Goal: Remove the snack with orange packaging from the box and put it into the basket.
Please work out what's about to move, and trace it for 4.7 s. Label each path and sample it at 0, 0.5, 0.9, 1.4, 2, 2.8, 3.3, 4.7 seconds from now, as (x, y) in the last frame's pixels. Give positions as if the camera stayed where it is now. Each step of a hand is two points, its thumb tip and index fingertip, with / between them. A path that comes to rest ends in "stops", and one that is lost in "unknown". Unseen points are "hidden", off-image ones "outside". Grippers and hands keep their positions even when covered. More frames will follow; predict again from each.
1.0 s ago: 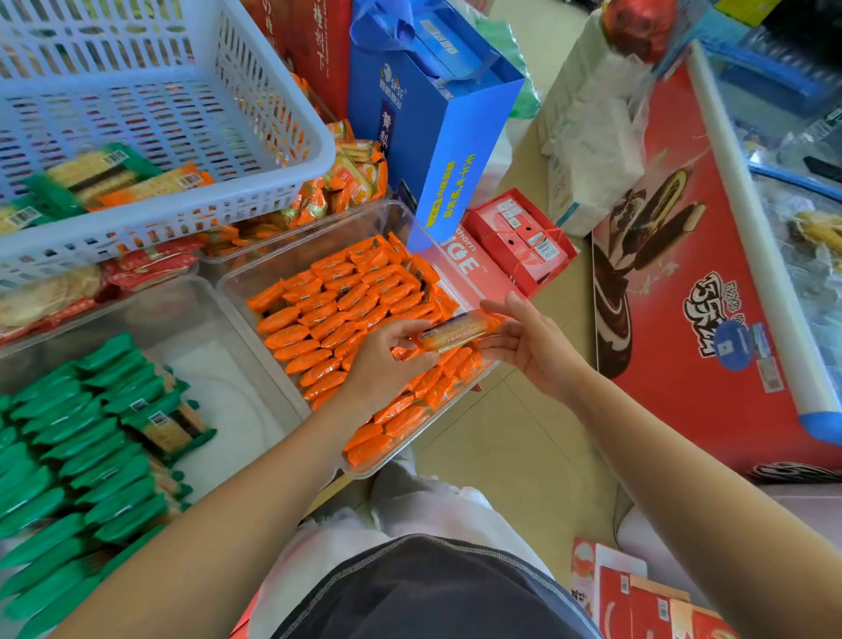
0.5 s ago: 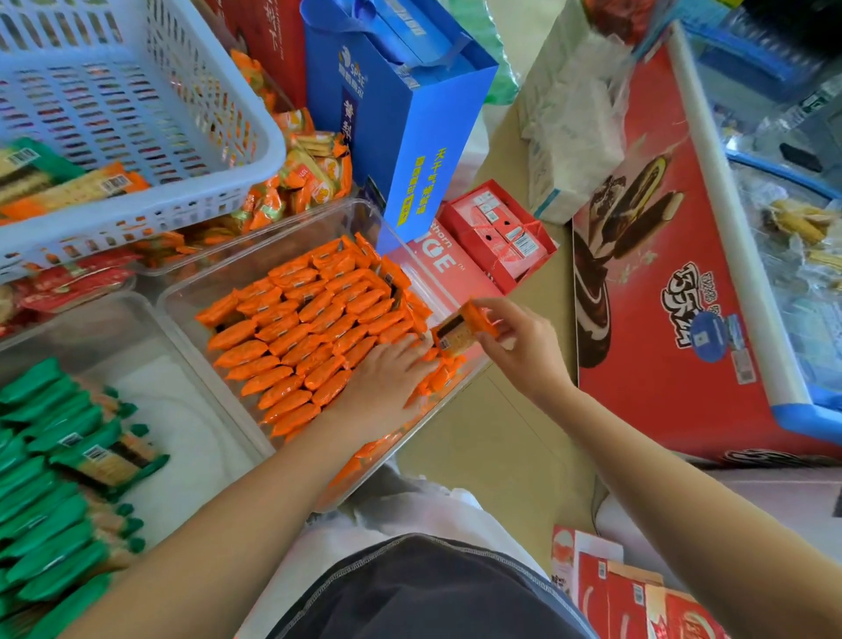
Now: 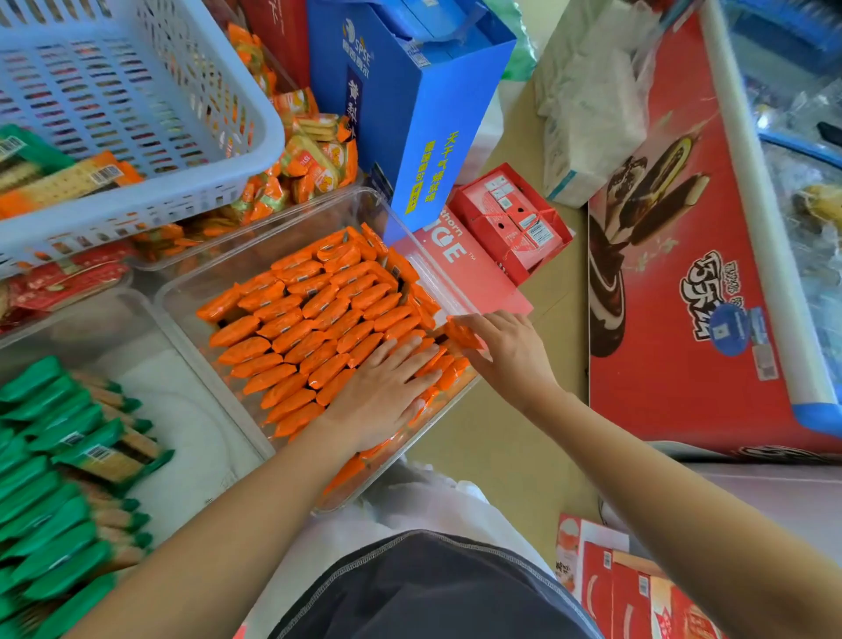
orange-wrapped cracker packet: (463, 337) (458, 342) (455, 340) (464, 326) (455, 324) (462, 304) (433, 336) (398, 358)
left hand: (425, 394)/(435, 368) (424, 383)/(442, 355) (428, 379)/(444, 344) (433, 375)/(449, 340) (429, 333)/(430, 287) (437, 314)/(430, 298) (397, 357)/(403, 338) (364, 348)/(398, 362)
right hand: (458, 339)/(460, 322) (473, 342)/(474, 337) (462, 339)/(465, 341) (485, 318)/(490, 320) (471, 318)/(469, 324) (505, 294)/(504, 298) (475, 311)/(467, 322) (442, 351)/(442, 343)

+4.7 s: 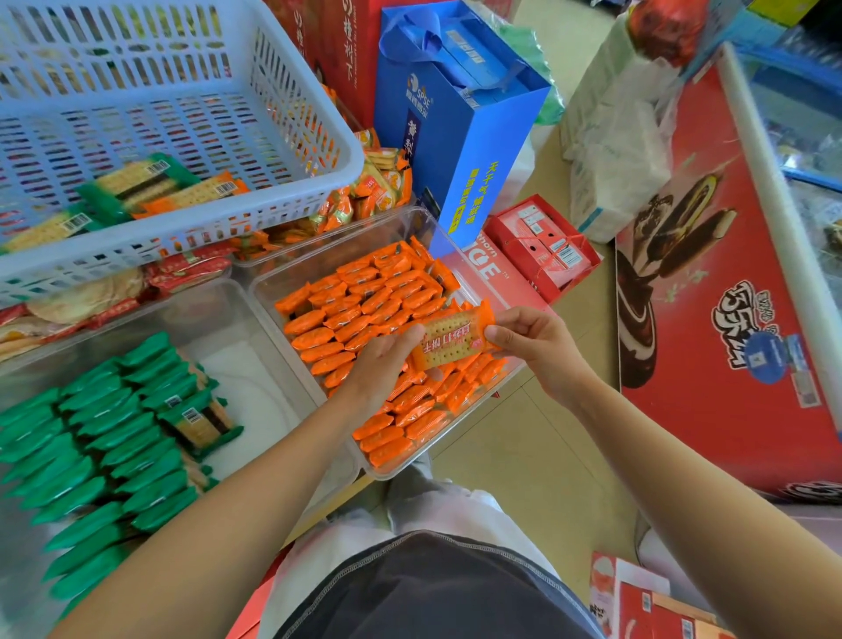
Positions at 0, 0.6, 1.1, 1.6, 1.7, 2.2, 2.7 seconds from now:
orange-wrapped cracker packet: (450, 339) (465, 335) (527, 315) (507, 325) (504, 329) (492, 335) hidden
left hand: (421, 328)/(449, 344) (446, 352)/(439, 336) (462, 367)/(474, 339) (463, 373)/(476, 335) (463, 375)/(476, 337) (460, 379)/(473, 336) (431, 360)/(399, 313)
right hand: (488, 333)/(487, 329) (504, 309)/(489, 326) (541, 316)/(540, 283) (513, 333)/(513, 314) (510, 338)/(519, 327) (496, 341)/(502, 344) (433, 337)/(432, 296)

